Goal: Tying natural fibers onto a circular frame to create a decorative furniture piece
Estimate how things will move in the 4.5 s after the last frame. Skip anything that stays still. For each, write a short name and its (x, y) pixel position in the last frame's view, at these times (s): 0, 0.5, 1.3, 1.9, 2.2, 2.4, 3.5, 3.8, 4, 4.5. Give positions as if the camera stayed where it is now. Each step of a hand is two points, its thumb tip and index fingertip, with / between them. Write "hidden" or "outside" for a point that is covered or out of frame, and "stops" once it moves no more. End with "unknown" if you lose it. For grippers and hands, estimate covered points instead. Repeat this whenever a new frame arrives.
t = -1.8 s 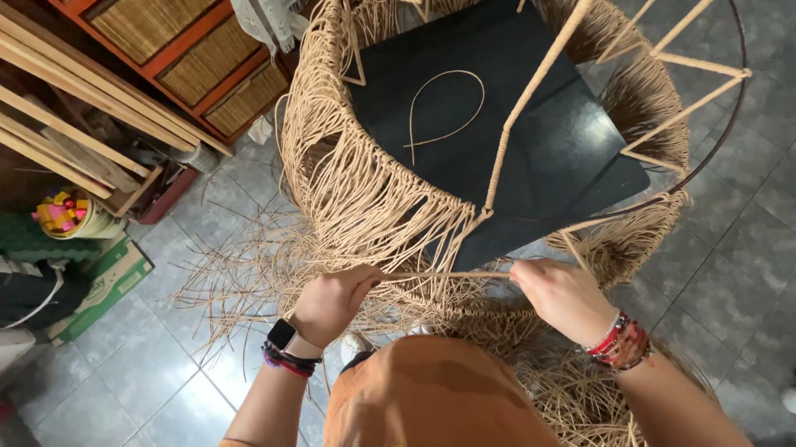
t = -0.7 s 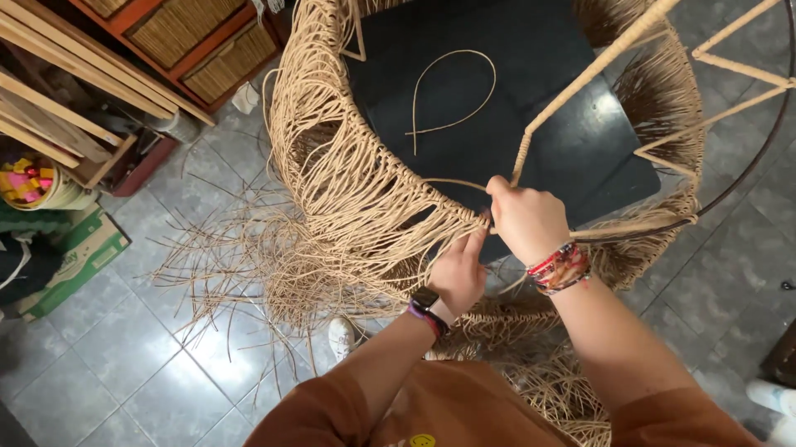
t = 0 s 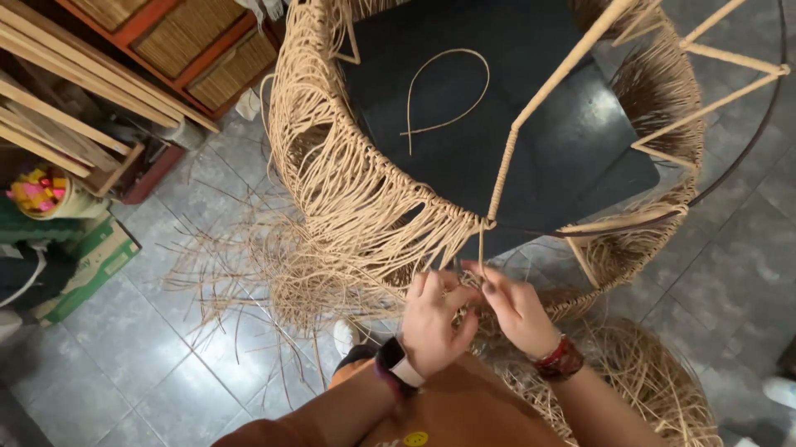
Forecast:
tan fiber strand: (480, 258) (485, 237) (479, 262) (474, 259) (469, 257) (472, 260) (470, 254) (469, 256) (469, 255) (461, 255)
left hand: (471, 309)/(474, 297) (483, 236)/(471, 219) (473, 283)/(469, 285) (473, 278)/(481, 279) (480, 281)/(486, 293) (503, 332)/(501, 343) (470, 322)/(466, 331) (470, 317)/(470, 325) (476, 320)/(465, 340) (470, 287)/(460, 301)
right hand: (483, 283)/(467, 261) (493, 258)/(488, 253) (488, 267)/(483, 258) (482, 257)/(479, 255) (478, 255)/(475, 253) (473, 257)/(471, 254) (476, 255)/(472, 250) (476, 255)/(472, 248) (471, 265)/(469, 253) (471, 266)/(467, 252)

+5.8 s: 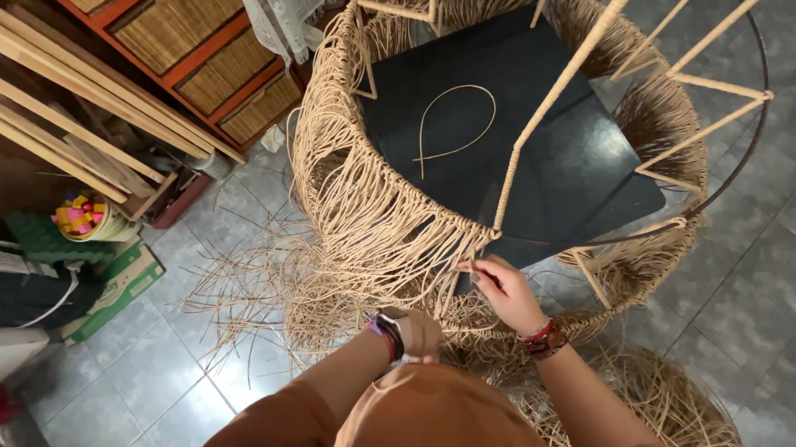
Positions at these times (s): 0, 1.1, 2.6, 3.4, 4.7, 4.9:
tan fiber strand: (460, 267) (492, 229) (470, 254) stops
left hand: (461, 309)/(469, 303) (491, 199)/(478, 202) (435, 313)/(465, 287) (466, 233)/(453, 217) (484, 249)/(484, 235) (478, 244)/(469, 234)
right hand: (471, 277)/(466, 269) (496, 275)/(479, 283) (503, 270)/(498, 260) (492, 246)/(515, 247) (493, 251)/(514, 247) (494, 253)/(510, 244)

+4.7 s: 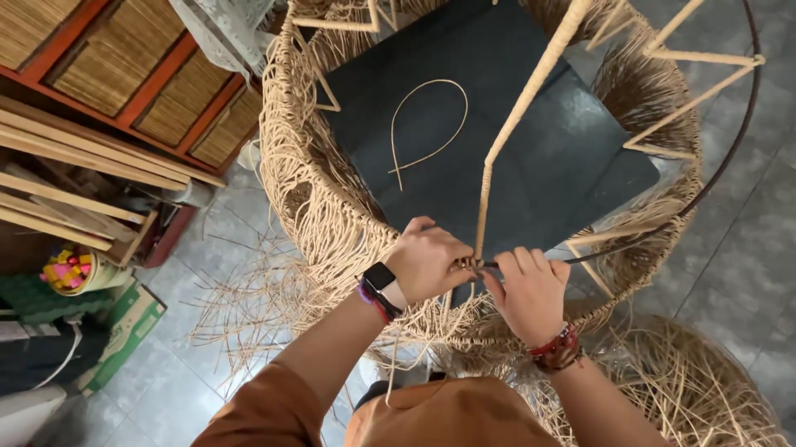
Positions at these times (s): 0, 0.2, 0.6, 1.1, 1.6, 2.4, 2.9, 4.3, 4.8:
left hand: (469, 274)/(467, 257) (463, 269)/(451, 258) (520, 400)/(536, 383) outside outside outside outside outside outside
right hand: (479, 273)/(501, 267) (481, 275)/(496, 265) (504, 406)/(517, 376) outside outside outside outside outside outside

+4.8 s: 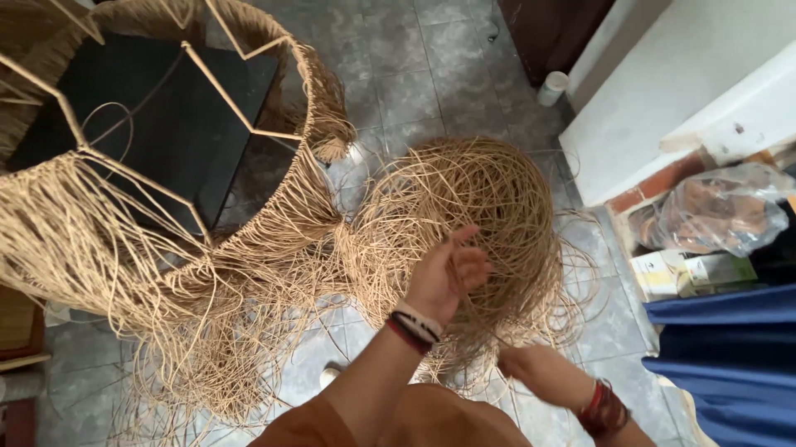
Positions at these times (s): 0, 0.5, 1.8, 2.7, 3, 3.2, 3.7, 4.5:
tan fiber strand: (485, 325) (491, 293) (244, 348) (165, 368) (157, 410) (140, 377) (178, 341) (142, 243)
left hand: (451, 236)/(479, 233) (477, 294)/(491, 305) (208, 347)/(254, 330) (87, 420)/(79, 400) outside/(130, 423) outside/(54, 443) (108, 425)/(45, 384) (126, 297)/(120, 296)
right hand: (504, 356)/(518, 371) (510, 251)/(497, 265) (293, 363)/(296, 355) (296, 351)/(307, 351) (196, 411)/(210, 404) (236, 371)/(247, 365) (215, 334)/(230, 333) (160, 192)/(166, 197)

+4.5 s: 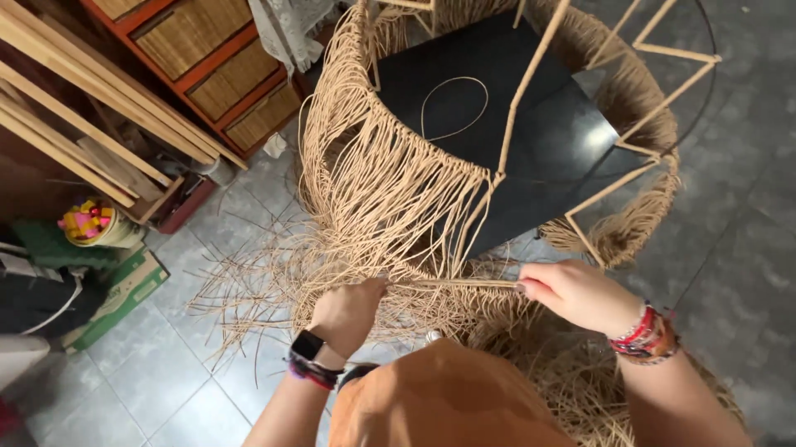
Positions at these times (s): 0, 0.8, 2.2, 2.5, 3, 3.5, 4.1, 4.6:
tan fiber strand: (450, 284) (462, 245) (481, 126) (470, 144) (493, 198) (496, 200) (491, 210) (487, 220)
left hand: (390, 295)/(386, 289) (377, 242)/(387, 236) (493, 226)/(492, 186) (494, 231)/(489, 189) (486, 227)/(476, 227) (494, 224)/(497, 228) (498, 242)/(492, 227) (487, 260)/(496, 252)
right hand: (523, 288)/(511, 282) (556, 260)/(528, 242) (507, 140)/(501, 129) (494, 149)/(491, 148) (497, 181)/(486, 161) (501, 239)/(491, 230) (502, 224)/(498, 229) (495, 222)/(494, 222)

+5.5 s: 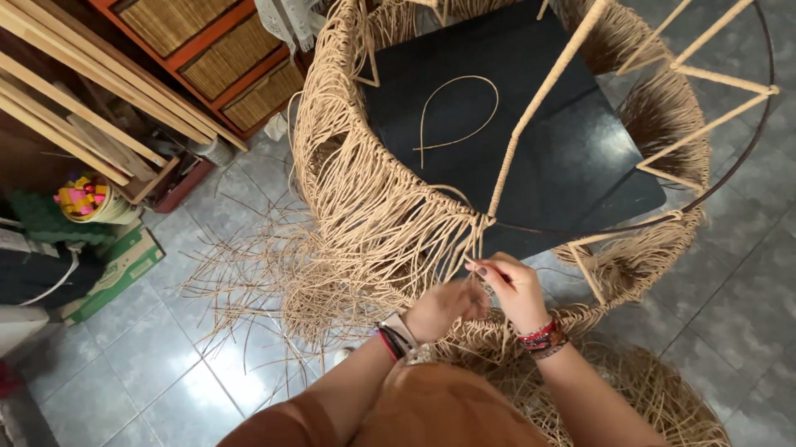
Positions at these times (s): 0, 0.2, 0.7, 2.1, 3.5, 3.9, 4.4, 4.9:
tan fiber strand: (473, 258) (468, 261) (469, 263) (463, 262) (483, 238) (477, 217) (474, 223) (471, 254)
left hand: (470, 305)/(486, 325) (476, 327)/(489, 337) (467, 309)/(487, 308) (457, 285)/(481, 291) (476, 212)/(473, 219) (466, 159)/(469, 162) (458, 161)/(459, 163) (439, 278)/(468, 262)
right hand: (479, 269)/(469, 263) (475, 266)/(465, 263) (476, 267)/(470, 264) (470, 268)/(463, 267) (492, 265)/(480, 259) (487, 282)/(472, 286) (484, 280)/(473, 290) (466, 280)/(465, 277)

